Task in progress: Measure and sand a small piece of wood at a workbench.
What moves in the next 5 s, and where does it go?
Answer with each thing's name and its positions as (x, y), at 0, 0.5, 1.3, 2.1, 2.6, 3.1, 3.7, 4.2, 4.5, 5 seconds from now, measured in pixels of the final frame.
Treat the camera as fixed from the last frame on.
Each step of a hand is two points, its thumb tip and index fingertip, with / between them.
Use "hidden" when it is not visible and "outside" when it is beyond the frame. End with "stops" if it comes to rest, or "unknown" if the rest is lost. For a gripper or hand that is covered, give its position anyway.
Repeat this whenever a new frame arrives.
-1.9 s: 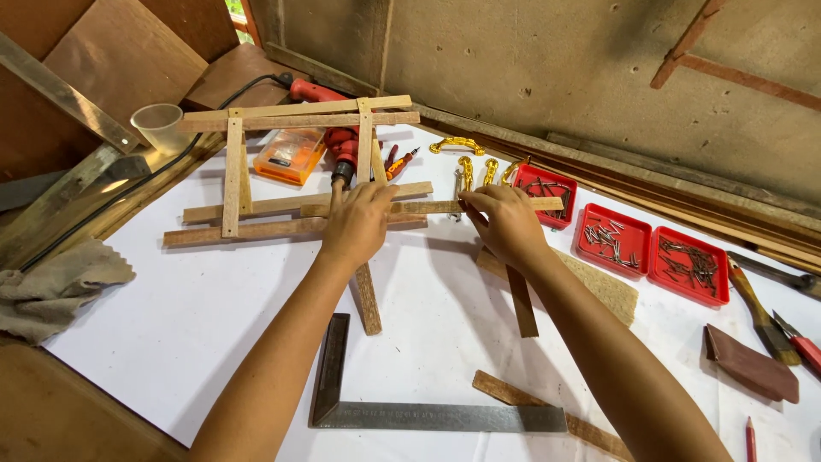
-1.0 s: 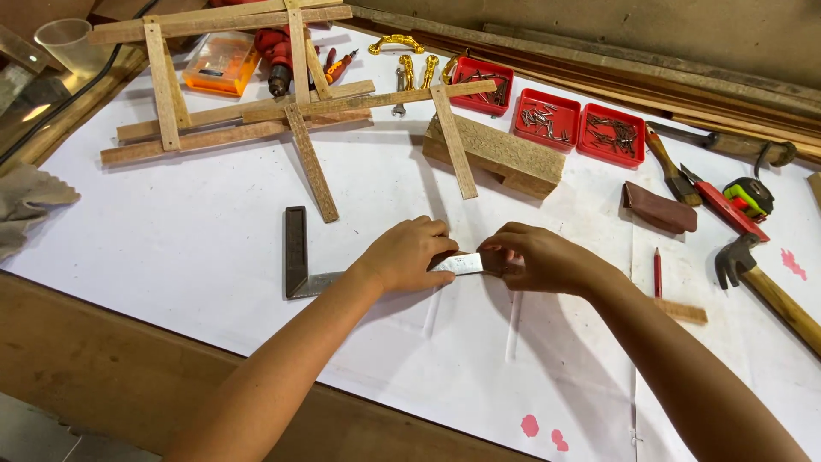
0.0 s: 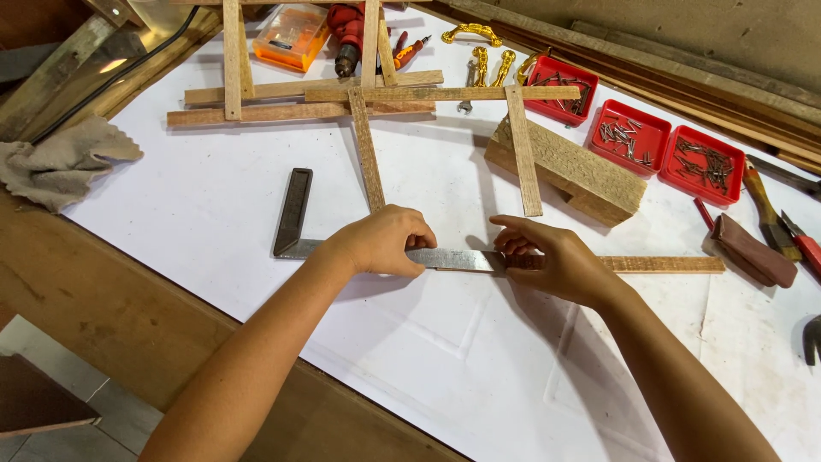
steel try square with dark handle: (336, 253) (338, 249) (330, 246) (327, 244) (333, 244) (342, 244) (340, 243) (334, 243) (335, 238) (331, 236)
thin flat wooden strip: (584, 263) (580, 262) (577, 266) (567, 264) (569, 263) (574, 264) (573, 265) (564, 263) stops
left hand: (418, 271)/(428, 250) (424, 268)/(429, 246) (415, 265)/(420, 244) (408, 264)/(418, 244) (444, 272)/(443, 230) (471, 268)/(475, 249) (472, 271)/(477, 252) (447, 241)/(452, 223) (399, 269)/(411, 238) (399, 257)/(411, 238)
right hand: (505, 275)/(492, 220) (506, 272)/(498, 210) (501, 271)/(494, 215) (494, 268)/(494, 211) (500, 273)/(495, 228) (502, 272)/(501, 214) (501, 271)/(504, 214) (493, 280)/(490, 225) (495, 275)/(490, 236) (491, 261)/(487, 240)

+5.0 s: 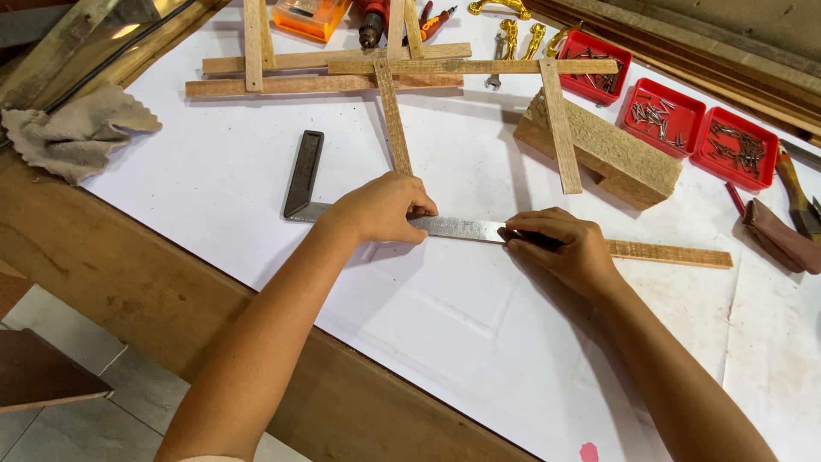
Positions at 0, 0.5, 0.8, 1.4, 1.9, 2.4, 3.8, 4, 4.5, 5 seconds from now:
steel try square with dark handle: (344, 216) (341, 214) (339, 215) (340, 217) (334, 214) (365, 233) (365, 233) (365, 233) (365, 233) (361, 216)
thin flat wooden strip: (584, 245) (582, 246) (584, 245) (581, 246) (582, 244) (597, 255) stops
short red pencil: (736, 199) (736, 199) (736, 199) (736, 199) (736, 199) (736, 199) (746, 215) (756, 209) (611, 236) (542, 215)
left hand: (420, 239)/(432, 220) (415, 240)/(426, 221) (414, 241)/(420, 223) (413, 241)/(417, 224) (412, 239)/(415, 220) (529, 268)/(530, 251) (729, 195)/(740, 193) (766, 206)/(763, 202) (626, 220)/(633, 213) (505, 249)/(512, 215)
right hand: (515, 246)/(511, 225) (511, 245)/(507, 228) (508, 247)/(505, 231) (508, 248)/(508, 236) (507, 255)/(511, 221) (601, 290)/(607, 266) (749, 227)/(750, 222) (753, 226)/(754, 217) (602, 245)/(601, 236) (530, 225)/(531, 225)

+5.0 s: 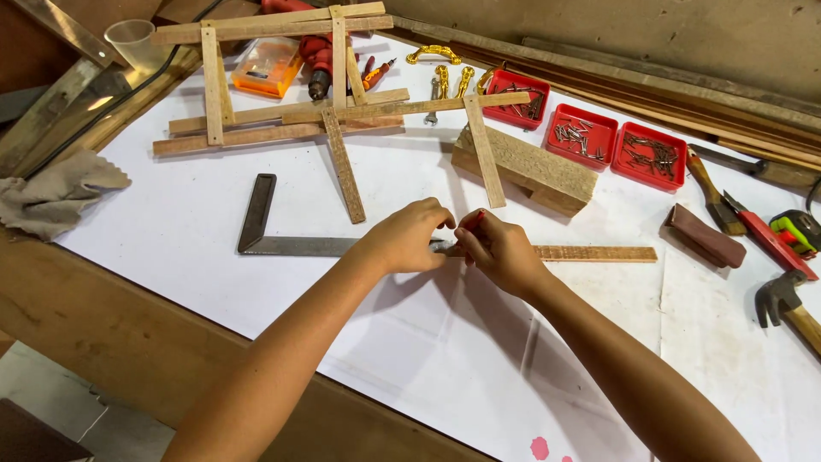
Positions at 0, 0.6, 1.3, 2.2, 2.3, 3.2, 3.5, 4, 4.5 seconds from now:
steel try square with dark handle: (321, 246) (314, 250) (314, 249) (320, 248) (320, 242) (428, 266) (441, 269) (443, 246) (449, 224)
short red pencil: (472, 225) (473, 230) (472, 234) (491, 230) (493, 232) (464, 222) stops
left hand: (443, 258)/(447, 228) (445, 260)/(442, 243) (446, 266)/(440, 246) (426, 264)/(420, 245) (431, 252)/(421, 232) (449, 157)/(442, 144) (439, 206)/(430, 201) (444, 199)/(434, 189) (450, 297)/(444, 240)
right hand: (460, 233)/(463, 234) (460, 235)/(465, 234) (461, 236)/(465, 236) (480, 229)/(474, 237) (484, 230)/(476, 249) (443, 226)/(439, 231) (445, 224)/(442, 227) (442, 228)/(449, 202) (460, 226)/(457, 217)

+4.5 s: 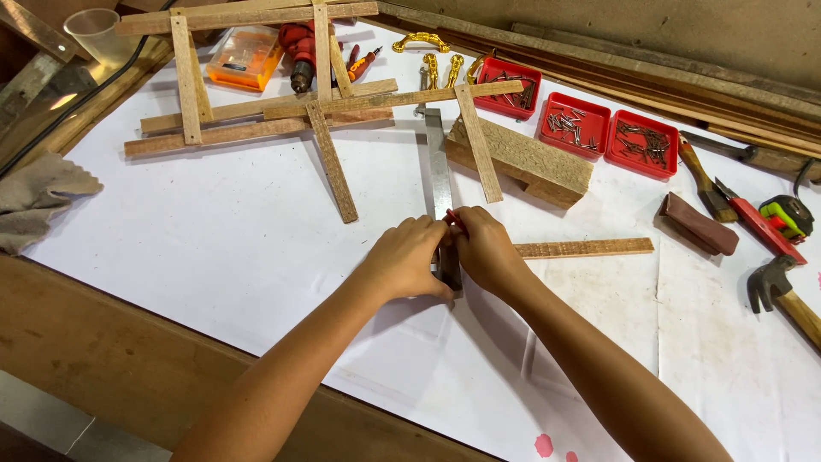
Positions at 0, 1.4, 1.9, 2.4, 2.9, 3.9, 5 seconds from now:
steel try square with dark handle: (444, 225) (427, 219) stops
short red pencil: (455, 219) (464, 253) (460, 251) (458, 244) (462, 227) stops
left hand: (450, 305)/(441, 244) (415, 291)/(421, 269) stops
right hand: (457, 228)/(453, 219) (459, 266)/(448, 249) (457, 265)/(444, 248) (454, 253)/(447, 246) (453, 229)/(450, 241) (456, 216)/(452, 225) (459, 217)/(454, 226)

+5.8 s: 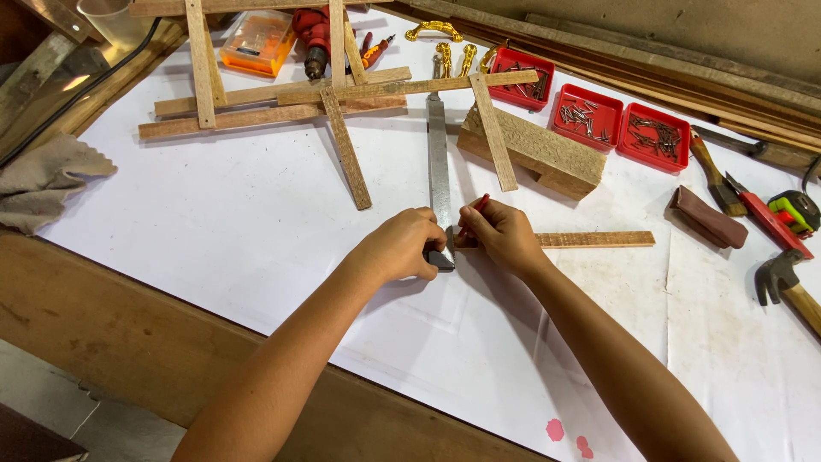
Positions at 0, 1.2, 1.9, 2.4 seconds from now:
steel try square with dark handle: (440, 203) (432, 221) stops
short red pencil: (473, 216) (627, 211) (634, 198) (640, 196)
left hand: (427, 277)/(437, 254) (612, 207)/(620, 206) (606, 184)/(606, 188) (606, 195)/(604, 194)
right hand: (466, 210)/(461, 222) (630, 221)/(635, 206) (648, 204)/(648, 197) (650, 204)/(649, 193)

